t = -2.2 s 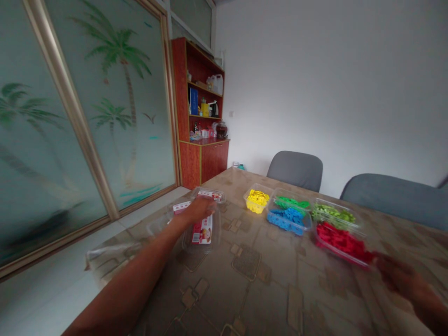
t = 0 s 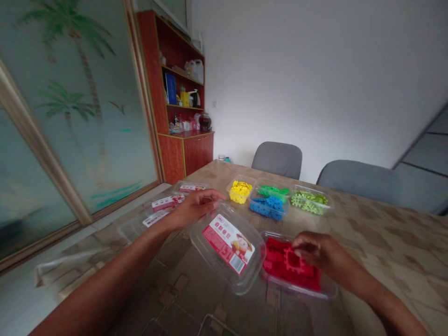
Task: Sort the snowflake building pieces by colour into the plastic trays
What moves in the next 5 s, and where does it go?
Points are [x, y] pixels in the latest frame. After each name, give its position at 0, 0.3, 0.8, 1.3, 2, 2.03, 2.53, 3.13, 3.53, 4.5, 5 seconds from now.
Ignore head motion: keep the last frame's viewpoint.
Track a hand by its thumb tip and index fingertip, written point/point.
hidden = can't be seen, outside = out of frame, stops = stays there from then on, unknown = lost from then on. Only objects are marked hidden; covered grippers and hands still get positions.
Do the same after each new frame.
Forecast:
clear lid with red and white label: [228, 245] [227, 244] [226, 239] [219, 236] [217, 240] stops
clear lid with dark pink and white label: [167, 203] [167, 203] [167, 203] [167, 203] [167, 203] [167, 203] [167, 203] [168, 200] [161, 209] [251, 244] hidden
left hand: [219, 204]/[223, 201] [220, 206]/[223, 203] [219, 208]/[220, 205] [212, 211]/[213, 207] [209, 217]/[213, 212] [208, 217]/[212, 213] [178, 193]/[181, 189] [163, 196]/[160, 195] [163, 195]/[167, 195] [234, 214]/[241, 215] [228, 254]/[241, 241]
right hand: [295, 252]/[295, 258] [291, 252]/[289, 256] [290, 253]/[290, 258] [284, 253]/[287, 262] [303, 236]/[301, 241] [303, 237]/[301, 242] [303, 238]/[301, 241] [303, 241]/[299, 244] [303, 241]/[300, 244] [286, 234]/[274, 229] unknown

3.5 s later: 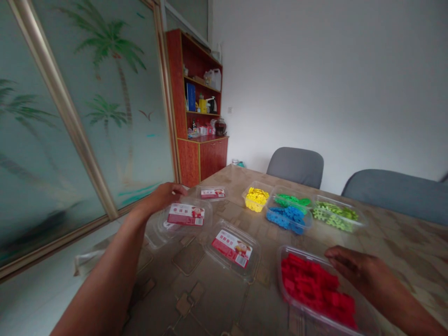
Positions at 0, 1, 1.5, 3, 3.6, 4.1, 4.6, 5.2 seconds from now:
clear tray of red snowflake pieces: [318, 290] [318, 290] [318, 290] [318, 303] [319, 305] [322, 304] [322, 303] [327, 279]
clear lid with dark pink and white label: [185, 216] [282, 264] hidden [322, 287] [323, 289] [325, 292] [323, 291] [326, 271]
left hand: [183, 198]/[186, 199] [255, 225]/[261, 226] [244, 266]/[258, 253] [282, 251]/[280, 259] [282, 253]/[278, 259] [284, 248]/[272, 261] [278, 242]/[278, 256] [288, 262]/[281, 240]
right hand: [332, 262]/[327, 265] [314, 253]/[297, 244] unknown

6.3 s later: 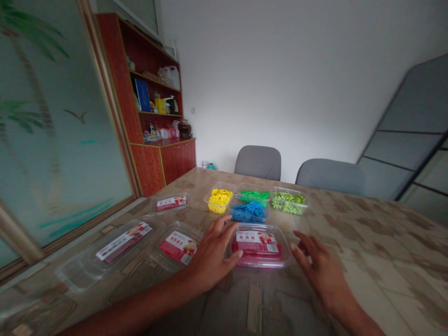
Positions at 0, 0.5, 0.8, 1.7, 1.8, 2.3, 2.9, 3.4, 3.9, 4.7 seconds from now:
clear tray of red snowflake pieces: [259, 249] [259, 249] [259, 249] [259, 249] [259, 249] [259, 249] [258, 254] [263, 257] [264, 259] [262, 255]
clear lid with dark pink and white label: [258, 244] [258, 244] [258, 244] [258, 244] [258, 244] [258, 244] [258, 249] [262, 251] [263, 253] [262, 249]
left hand: [241, 251]/[242, 226] [263, 271]/[256, 230] [260, 279]/[259, 231] [243, 275]/[249, 227] [241, 275]/[249, 227] [242, 275]/[246, 227] [247, 268]/[246, 239] [242, 254]/[243, 239] [243, 259]/[239, 247] [262, 281]/[256, 231]
right hand: [290, 245]/[291, 235] [261, 248]/[258, 228] [267, 241]/[259, 229] [265, 275]/[255, 226] [265, 272]/[254, 227] [265, 267]/[254, 228] [266, 254]/[259, 238] [288, 243]/[285, 235] [293, 262]/[290, 264] [264, 267]/[262, 228]

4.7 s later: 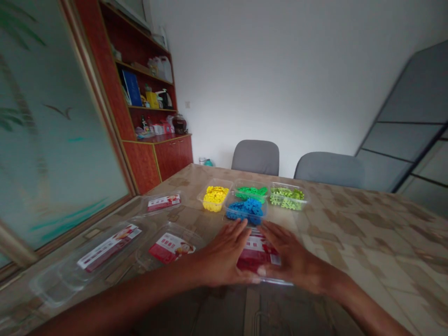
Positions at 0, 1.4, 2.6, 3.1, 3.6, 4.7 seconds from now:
clear tray of red snowflake pieces: [259, 258] [257, 258] [343, 267] [373, 254] [404, 241] [404, 241]
clear lid with dark pink and white label: [259, 250] [257, 250] [344, 260] [374, 245] [404, 231] [404, 231]
left hand: [260, 287]/[253, 231] [234, 262]/[227, 261] [347, 292]/[327, 239] [313, 300]/[315, 261] [258, 282]/[270, 260] [255, 290]/[268, 284]
right hand: [262, 271]/[259, 227] [264, 299]/[252, 234] [348, 281]/[321, 240] unknown

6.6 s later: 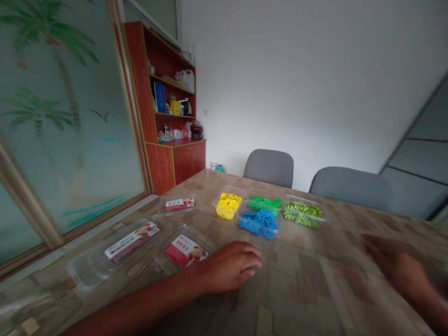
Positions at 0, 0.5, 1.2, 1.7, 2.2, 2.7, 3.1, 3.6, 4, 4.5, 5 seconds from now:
clear tray of blue snowflake pieces: [259, 222] [258, 224] [270, 260] [250, 303] [253, 310] [253, 310] [249, 307] [263, 310] [264, 308] [267, 311] [271, 314]
clear lid with red and white label: [186, 253] [186, 253] [187, 257] [186, 255] [256, 291] [254, 298] [252, 297] [264, 297] [265, 295] [267, 297] [271, 302]
left hand: [253, 274]/[262, 270] [201, 208]/[206, 207] [186, 232]/[190, 228] [187, 228]/[184, 227] [232, 245]/[230, 241] [229, 256]/[230, 256] [230, 254]/[227, 258] [238, 254]/[232, 259] [240, 251]/[232, 259] [242, 255]/[230, 267] [244, 257]/[232, 270]

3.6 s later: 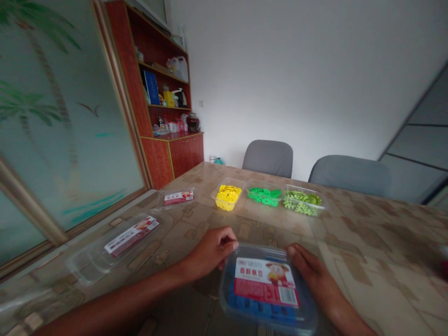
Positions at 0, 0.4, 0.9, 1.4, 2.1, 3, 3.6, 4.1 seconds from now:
clear tray of blue snowflake pieces: [265, 296] [266, 294] [268, 297] [273, 300] [273, 298] [273, 293] [265, 286] [265, 286]
left hand: [238, 243]/[233, 249] [241, 241]/[233, 248] [242, 244]/[231, 256] [244, 246]/[233, 259] [239, 238]/[243, 236] [266, 331]/[282, 285] outside/[273, 270] [264, 316]/[265, 275]

